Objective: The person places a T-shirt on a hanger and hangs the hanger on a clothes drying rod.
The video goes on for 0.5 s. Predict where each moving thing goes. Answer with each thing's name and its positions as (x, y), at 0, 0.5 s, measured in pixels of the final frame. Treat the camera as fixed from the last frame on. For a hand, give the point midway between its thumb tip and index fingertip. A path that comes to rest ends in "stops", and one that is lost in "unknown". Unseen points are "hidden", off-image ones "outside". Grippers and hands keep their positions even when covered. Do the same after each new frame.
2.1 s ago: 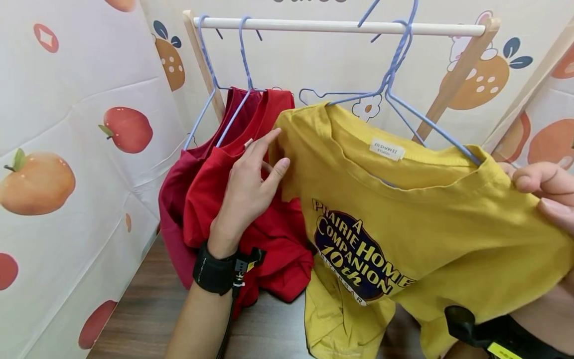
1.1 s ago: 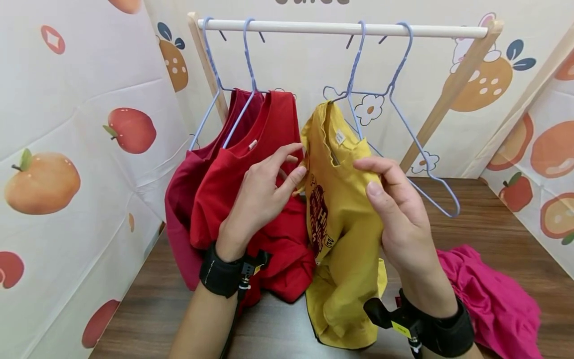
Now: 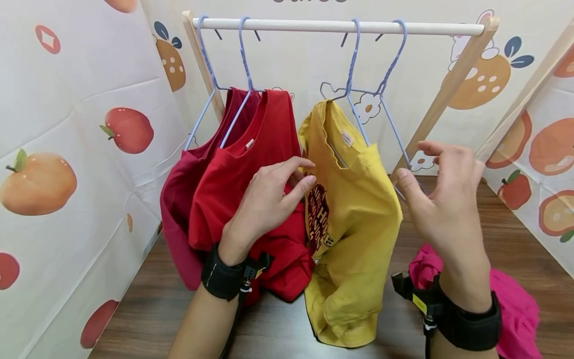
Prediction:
left hand: (316, 175) (370, 236)
right hand: (413, 159) (420, 172)

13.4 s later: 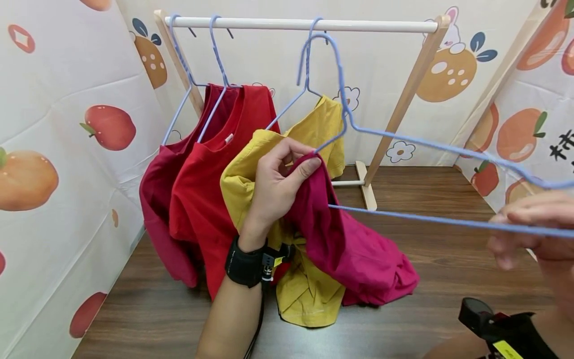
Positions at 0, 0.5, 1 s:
blue wire hanger: (386, 150) (377, 125) (350, 114)
magenta T-shirt: (350, 244) (337, 235) (346, 233)
left hand: (317, 159) (311, 150) (294, 141)

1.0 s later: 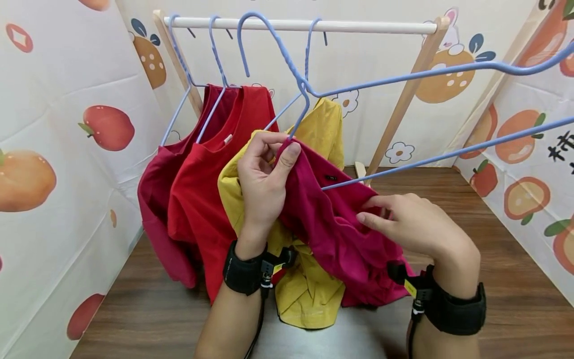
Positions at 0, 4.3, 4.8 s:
blue wire hanger: (350, 115) (354, 166) (358, 164)
magenta T-shirt: (345, 234) (405, 234) (400, 237)
left hand: (293, 142) (324, 176) (328, 174)

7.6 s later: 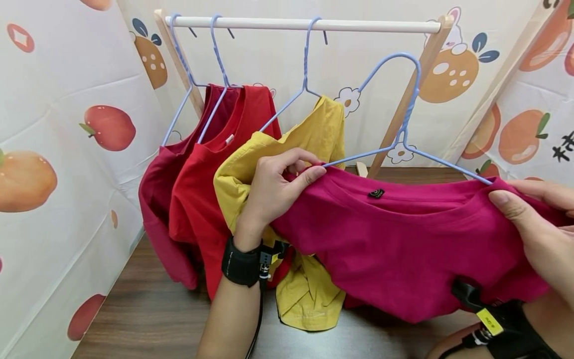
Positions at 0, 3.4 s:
left hand: (323, 169) (281, 153)

